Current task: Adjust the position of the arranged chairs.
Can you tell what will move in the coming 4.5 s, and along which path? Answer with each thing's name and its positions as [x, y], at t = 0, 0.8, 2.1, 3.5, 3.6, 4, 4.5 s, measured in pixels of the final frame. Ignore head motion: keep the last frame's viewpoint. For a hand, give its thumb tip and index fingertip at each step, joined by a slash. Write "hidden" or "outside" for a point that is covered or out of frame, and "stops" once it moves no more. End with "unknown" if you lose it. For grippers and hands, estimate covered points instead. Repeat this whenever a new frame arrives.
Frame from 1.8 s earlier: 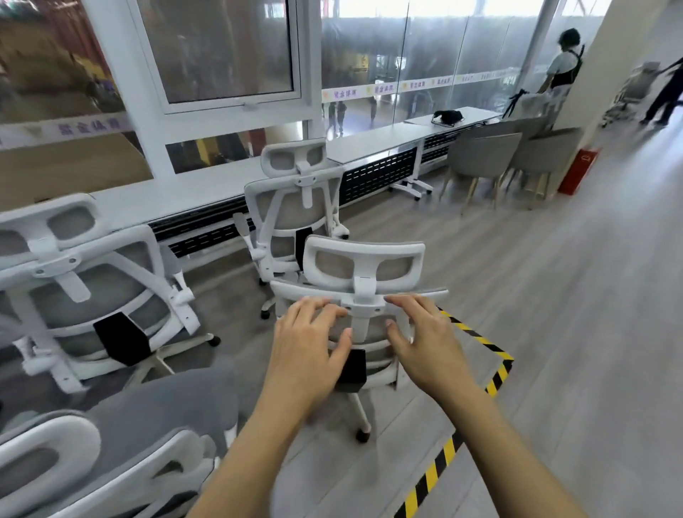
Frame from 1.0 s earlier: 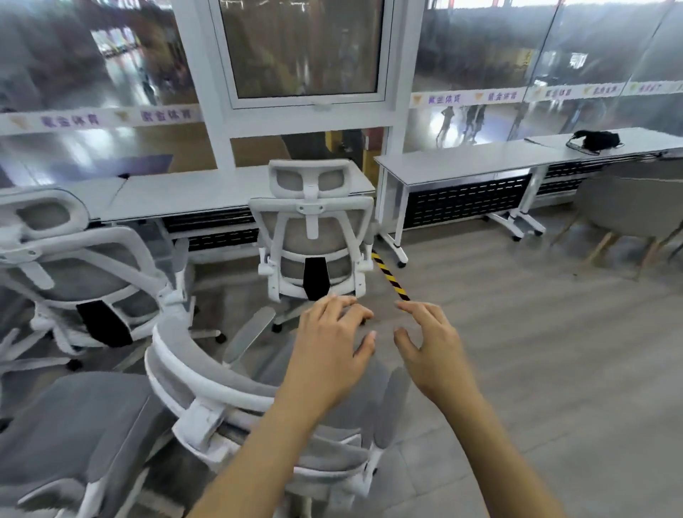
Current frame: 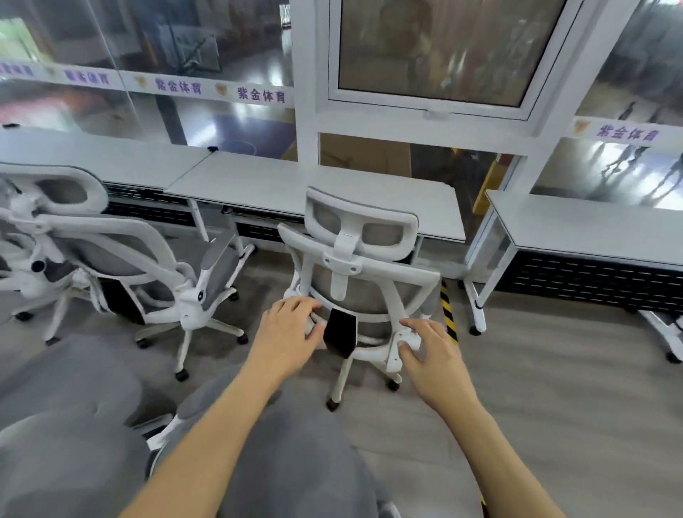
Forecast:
white office chair with grey mesh: [352, 299] [350, 296] [334, 303] [344, 289] stops
white office chair with grey mesh: [245, 465] [245, 465] [245, 465] [245, 465] [245, 465] outside outside
left hand: [321, 317]/[319, 301] [347, 266]/[327, 240] [328, 272]/[307, 246] outside/[114, 507] outside outside outside
right hand: [402, 339]/[399, 318] [399, 266]/[406, 260] [378, 271]/[392, 266] outside outside outside outside

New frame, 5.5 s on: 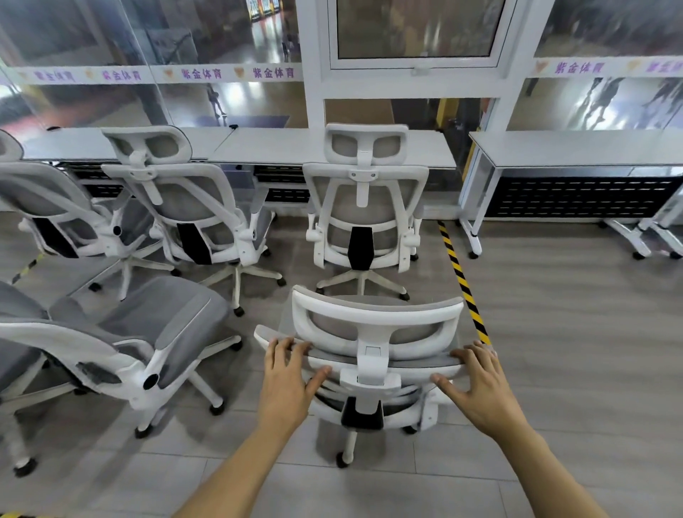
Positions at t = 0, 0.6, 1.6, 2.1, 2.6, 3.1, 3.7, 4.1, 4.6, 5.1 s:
white office chair with grey mesh: [368, 374] [374, 378] [293, 362] stops
white office chair with grey mesh: [112, 347] [112, 347] [112, 347] [112, 347] [51, 328] [55, 332] [86, 345] [85, 347] [71, 346] outside
left hand: [326, 364]/[311, 347] [338, 369]/[321, 349] [7, 455]/[17, 431] outside outside outside outside outside outside outside
right hand: [436, 375]/[451, 357] [449, 378]/[465, 355] [121, 419]/[126, 397] outside/[2, 336] outside outside [5, 333]/[31, 320] [9, 336]/[38, 320] outside outside

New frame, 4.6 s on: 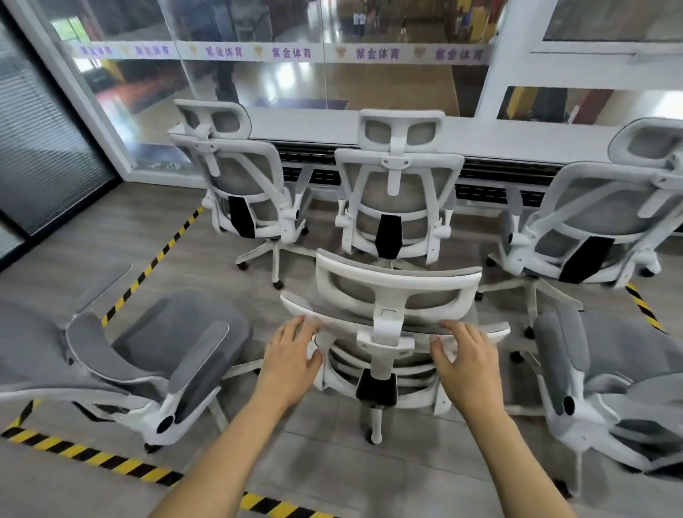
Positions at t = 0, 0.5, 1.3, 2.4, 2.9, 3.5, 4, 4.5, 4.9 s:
white office chair with grey mesh: [384, 347] [303, 335] [303, 335] [303, 335] [303, 335] [303, 335] [322, 325] [355, 322] [344, 322]
white office chair with grey mesh: [123, 368] [123, 368] [99, 358] [158, 325] [172, 304] [169, 298] [147, 291] [131, 298] [132, 300]
left hand: [318, 351]/[318, 324] [72, 437]/[94, 412] outside outside [3, 263]/[24, 257] outside/[10, 252] [132, 277]/[143, 260] [146, 283]/[144, 275] [148, 281]/[148, 274]
right hand: [435, 339]/[441, 328] [189, 395]/[190, 377] outside [24, 312]/[66, 305] [66, 276]/[105, 269] [73, 274]/[105, 262] [249, 305]/[270, 287] [294, 318]/[300, 305] [296, 318]/[302, 304]

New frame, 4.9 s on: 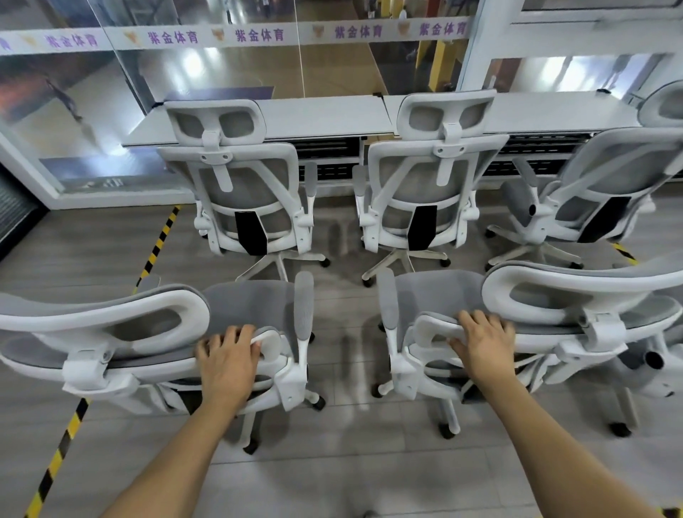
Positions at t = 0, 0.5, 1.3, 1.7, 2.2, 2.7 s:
white office chair with grey mesh: [660, 363] [660, 363] outside outside stops
white office chair with grey mesh: [512, 342] [528, 349] [610, 343] [589, 327] [614, 332] [625, 336]
white office chair with grey mesh: [160, 361] [236, 366] stops
left hand: [253, 346]/[248, 338] [400, 348]/[399, 332] outside outside/[670, 306] [675, 326]/[673, 307] outside/[682, 305]
right hand: [454, 350]/[463, 332] [547, 362]/[548, 338] outside outside outside outside

